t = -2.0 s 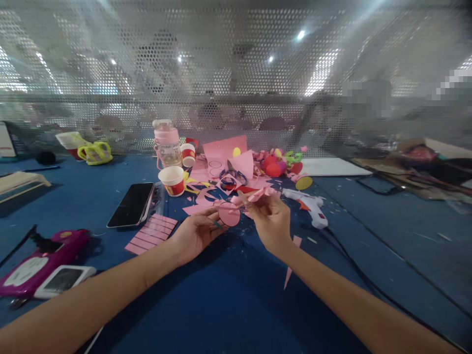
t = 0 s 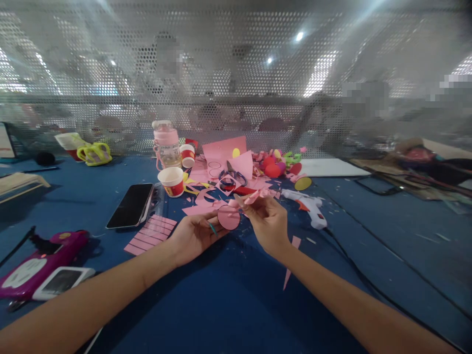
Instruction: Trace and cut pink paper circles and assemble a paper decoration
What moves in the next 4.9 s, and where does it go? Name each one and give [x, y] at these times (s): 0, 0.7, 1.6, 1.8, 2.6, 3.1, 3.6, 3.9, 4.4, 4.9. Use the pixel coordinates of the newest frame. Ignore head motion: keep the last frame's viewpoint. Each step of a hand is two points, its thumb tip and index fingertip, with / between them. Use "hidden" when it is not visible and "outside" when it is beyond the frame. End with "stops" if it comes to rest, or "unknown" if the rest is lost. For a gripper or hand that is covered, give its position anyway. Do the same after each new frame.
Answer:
pink paper decoration with circle and strips: [238, 206] [238, 207] [238, 207] [239, 207] [236, 206] [241, 208] [232, 198] [233, 197] [228, 189] [229, 181]
left hand: [211, 227]/[229, 210] [209, 227]/[228, 211] [209, 227]/[229, 214] [209, 226]/[228, 211] [205, 217]/[212, 200] [205, 217]/[212, 201] [211, 221]/[220, 202] [208, 218]/[215, 199] stops
right hand: [239, 205]/[246, 205] [241, 206]/[248, 207] [237, 208]/[244, 208] [241, 206]/[245, 205] [244, 199]/[249, 198] [246, 197]/[249, 196] [245, 191]/[248, 193] [248, 189]/[248, 188] [245, 202]/[238, 182] [260, 180]/[241, 182]

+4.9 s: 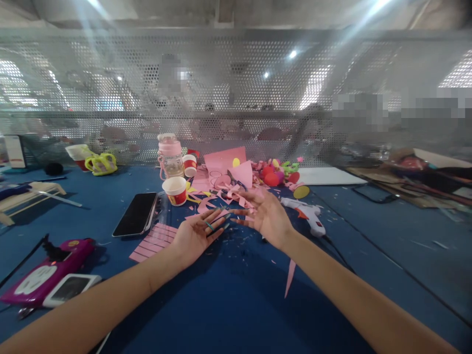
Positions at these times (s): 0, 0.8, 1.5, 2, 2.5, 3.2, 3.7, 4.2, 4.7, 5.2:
pink paper decoration with circle and strips: [230, 191] [232, 196] [225, 209] [232, 218] [231, 237] [232, 203] [234, 198] [232, 239] [235, 196] [228, 221]
left hand: [210, 225]/[216, 207] [210, 225]/[216, 208] [202, 221]/[193, 210] [203, 221]/[195, 212] [202, 222]/[195, 211] [203, 222]/[195, 212] [201, 223]/[195, 209] [205, 222]/[199, 208] stops
right hand: [259, 190]/[241, 192] [251, 197]/[258, 200] [252, 197]/[259, 199] [254, 208]/[256, 210] [247, 216]/[248, 217] [252, 201]/[257, 206] [250, 198]/[255, 200] [248, 213]/[252, 216] [252, 200]/[255, 200] [248, 209]/[253, 213]

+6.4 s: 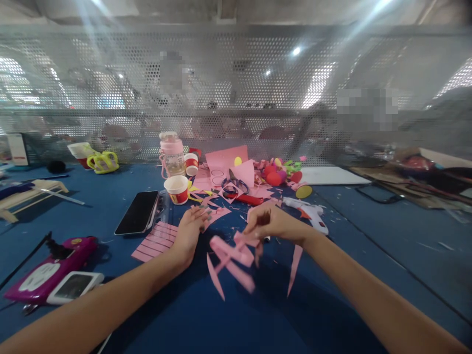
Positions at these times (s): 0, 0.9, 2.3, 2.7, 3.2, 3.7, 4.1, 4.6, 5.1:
pink paper decoration with circle and strips: [231, 259] [226, 213] [224, 214] stops
left hand: [205, 224]/[202, 208] [206, 209]/[212, 211] [206, 207]/[214, 206] [211, 212]/[214, 208] stops
right hand: [244, 228]/[243, 227] [245, 210]/[244, 214] [243, 217]/[238, 217] [244, 216]/[240, 216] [243, 219]/[238, 217] stops

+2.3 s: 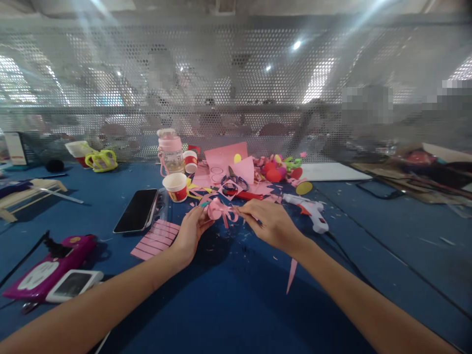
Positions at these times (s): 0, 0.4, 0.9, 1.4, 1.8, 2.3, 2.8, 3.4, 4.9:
pink paper decoration with circle and strips: [223, 211] [224, 212] [223, 213] [222, 213] [222, 213] [222, 214] [223, 214] [241, 193] [239, 244]
left hand: [204, 205]/[213, 203] [210, 209]/[213, 205] [208, 210]/[209, 206] [208, 210]/[208, 205] [208, 211]/[211, 209] [207, 210]/[208, 206] [208, 210]/[211, 208] [198, 208]/[203, 207] [198, 209]/[205, 207]
right hand: [242, 214]/[237, 214] [242, 213]/[239, 213] [242, 216]/[237, 214] [243, 216]/[237, 215] [243, 217]/[236, 216] [242, 218]/[236, 218] [241, 217]/[235, 217] [257, 193]/[261, 195] [250, 210]/[253, 214]

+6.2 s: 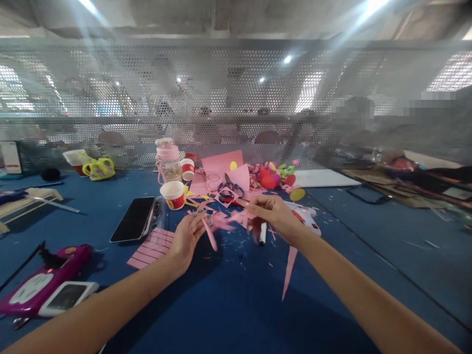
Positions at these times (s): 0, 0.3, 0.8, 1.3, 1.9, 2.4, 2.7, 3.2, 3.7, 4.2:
pink paper decoration with circle and strips: [225, 222] [225, 223] [245, 224] [232, 227] [230, 225] [227, 203] [223, 212] [219, 218] stops
left hand: [195, 216]/[201, 215] [196, 216]/[203, 213] [194, 216]/[202, 214] [195, 216]/[201, 215] [196, 216]/[201, 215] [195, 214]/[204, 212] [199, 209]/[207, 211] [208, 215]/[211, 217] stops
right hand: [243, 207]/[252, 214] [241, 212]/[253, 218] [245, 205]/[245, 204] [248, 201]/[248, 199] [248, 200]/[247, 198] [250, 197]/[250, 197] [245, 208]/[244, 204] [239, 219]/[236, 213] [237, 223]/[232, 217] [237, 224]/[232, 218]

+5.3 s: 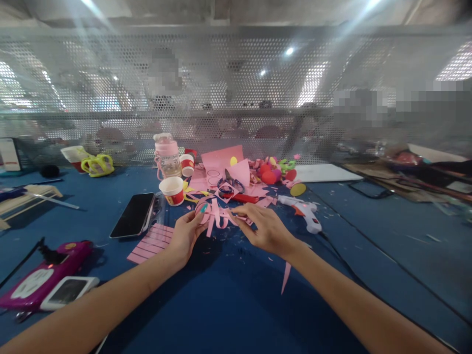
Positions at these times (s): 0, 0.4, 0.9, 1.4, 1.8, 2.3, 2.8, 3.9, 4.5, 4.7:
pink paper decoration with circle and strips: [215, 216] [214, 219] [216, 218] [216, 217] [217, 215] [222, 205] [231, 195] [233, 206] [221, 209] [224, 209]
left hand: [208, 211]/[208, 210] [208, 213]/[208, 211] [202, 212]/[197, 227] [202, 212]/[196, 226] [202, 212]/[195, 227] [200, 209]/[204, 219] [190, 204]/[199, 207] [191, 205]/[201, 209] [199, 205]/[208, 206] [210, 210]/[214, 208]
right hand: [237, 220]/[229, 214] [233, 225]/[229, 223] [235, 221]/[230, 217] [236, 220]/[231, 216] [236, 220]/[231, 216] [242, 208]/[238, 206] [250, 194]/[246, 190] [252, 191]/[250, 189] [246, 194]/[251, 192] [246, 201]/[249, 196]

